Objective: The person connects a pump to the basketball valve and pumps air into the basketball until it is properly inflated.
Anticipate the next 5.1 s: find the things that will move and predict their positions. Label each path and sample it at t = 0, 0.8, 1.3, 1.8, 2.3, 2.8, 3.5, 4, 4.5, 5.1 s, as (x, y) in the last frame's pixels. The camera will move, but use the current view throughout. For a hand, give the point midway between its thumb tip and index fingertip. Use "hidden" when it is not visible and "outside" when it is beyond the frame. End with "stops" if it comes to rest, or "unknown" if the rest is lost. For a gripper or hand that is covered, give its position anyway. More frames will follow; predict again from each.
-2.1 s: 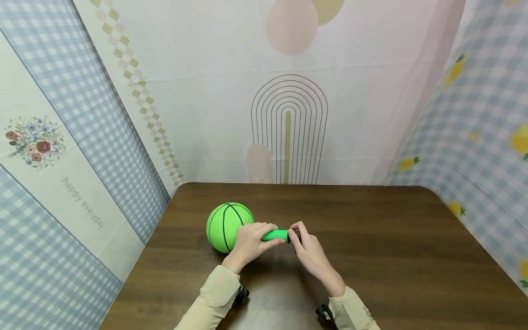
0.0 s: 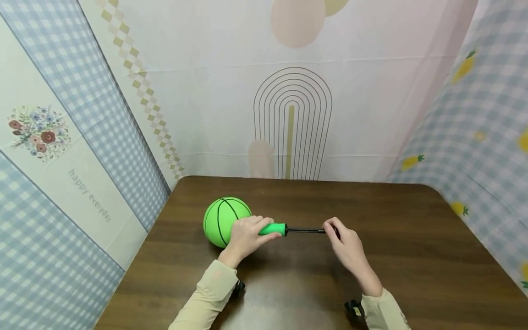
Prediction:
green basketball: (227, 222) (230, 226) (229, 223) (230, 224) (234, 222) (237, 220) (233, 223) (229, 224) (235, 230) (234, 228)
green hand pump with black handle: (269, 228) (280, 237) (274, 235) (276, 237) (283, 234) (287, 232) (283, 241) (297, 244) (282, 261) (274, 255)
left hand: (278, 231) (276, 232) (254, 228) (255, 229) (261, 227) (263, 225) (259, 231) (253, 231) (274, 246) (266, 252)
right hand: (325, 226) (288, 241) (286, 240) (288, 243) (295, 239) (298, 237) (295, 247) (307, 250) (291, 264) (311, 263)

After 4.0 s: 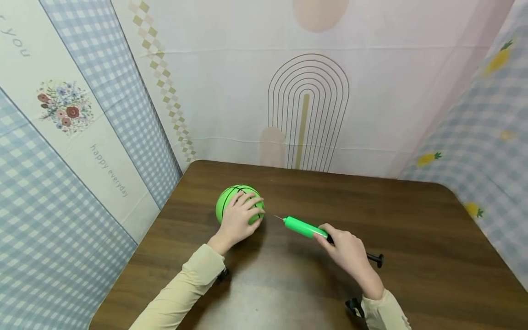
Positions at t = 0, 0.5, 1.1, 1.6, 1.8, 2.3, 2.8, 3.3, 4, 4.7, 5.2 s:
green basketball: (240, 208) (245, 214) (244, 212) (251, 217) (256, 216) (261, 210) (238, 207) (246, 211) (246, 213) (251, 217) (255, 222)
green hand pump with black handle: (307, 229) (292, 244) (284, 238) (298, 233) (305, 230) (312, 228) (347, 219) (353, 222) (348, 234) (353, 237) (351, 238)
left hand: (264, 215) (285, 230) (276, 235) (290, 228) (298, 227) (304, 226) (257, 194) (262, 201) (260, 204) (257, 204) (255, 197)
right hand: (317, 235) (300, 248) (320, 247) (316, 226) (308, 226) (314, 228) (349, 219) (358, 225) (354, 239) (358, 244) (356, 243)

